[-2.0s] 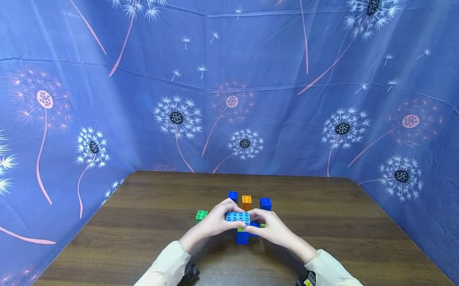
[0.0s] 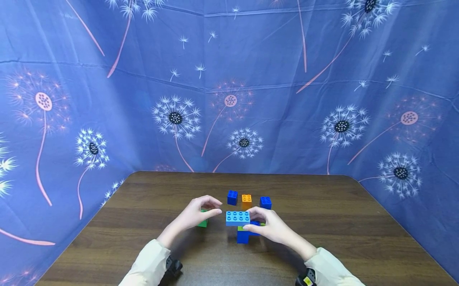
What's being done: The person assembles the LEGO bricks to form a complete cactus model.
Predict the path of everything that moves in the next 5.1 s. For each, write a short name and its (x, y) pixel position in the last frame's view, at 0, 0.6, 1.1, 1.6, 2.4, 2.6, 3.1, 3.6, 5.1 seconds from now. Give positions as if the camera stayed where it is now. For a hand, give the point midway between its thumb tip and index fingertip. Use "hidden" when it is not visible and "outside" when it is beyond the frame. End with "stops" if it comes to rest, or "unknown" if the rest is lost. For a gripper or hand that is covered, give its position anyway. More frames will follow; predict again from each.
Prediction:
green square brick: (203, 222) (203, 222) (203, 222) (203, 218) (206, 215) (208, 214) (213, 210) (217, 206) (227, 207)
left hand: (224, 210) (212, 208) (210, 212) (210, 220) (213, 217) (215, 216) (220, 211) (223, 205) (234, 210)

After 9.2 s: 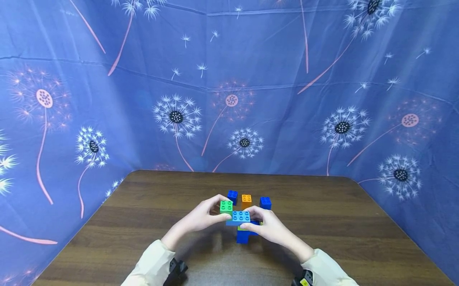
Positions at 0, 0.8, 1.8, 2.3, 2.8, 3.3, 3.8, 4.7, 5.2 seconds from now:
left hand: (235, 212) (235, 213) (240, 217) stops
right hand: (246, 222) (246, 222) (246, 222) (246, 222) (246, 221) (246, 221) (253, 219) (266, 218) (268, 219)

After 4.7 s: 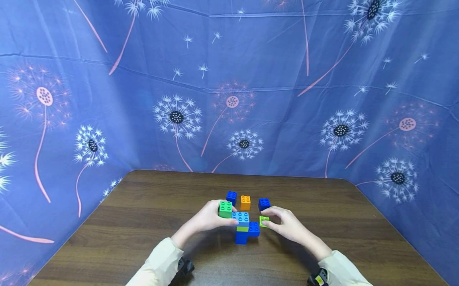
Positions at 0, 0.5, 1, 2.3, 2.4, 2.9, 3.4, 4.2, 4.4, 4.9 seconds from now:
right hand: (266, 219) (267, 220) (267, 223) (268, 226) (268, 224) (270, 220) (266, 222) (261, 227) stops

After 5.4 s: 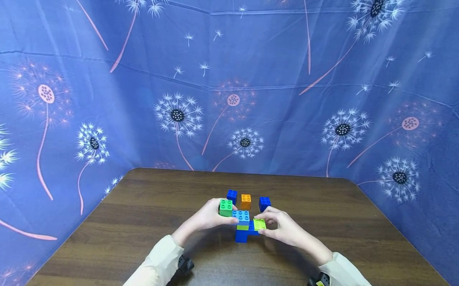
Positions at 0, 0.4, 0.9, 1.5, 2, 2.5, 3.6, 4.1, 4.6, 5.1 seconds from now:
right hand: (261, 228) (260, 227) (260, 226) (260, 226) (263, 224) (266, 220) (269, 209) (269, 205) stops

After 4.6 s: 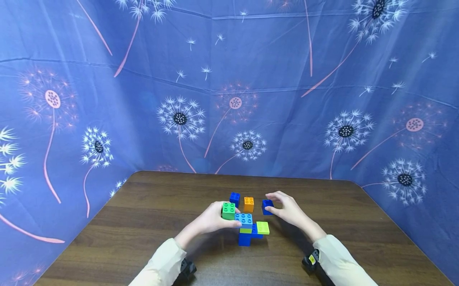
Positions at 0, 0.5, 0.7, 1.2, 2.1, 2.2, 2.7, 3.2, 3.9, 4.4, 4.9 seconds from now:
dark blue square brick: (268, 207) (268, 207) (267, 207) (269, 210) (272, 213) (272, 213) (272, 215) (273, 213) (273, 210) (271, 212) (269, 216)
right hand: (270, 204) (271, 204) (271, 204) (272, 208) (273, 214) (273, 214) (273, 215) (273, 214) (274, 210) (271, 211) (270, 216)

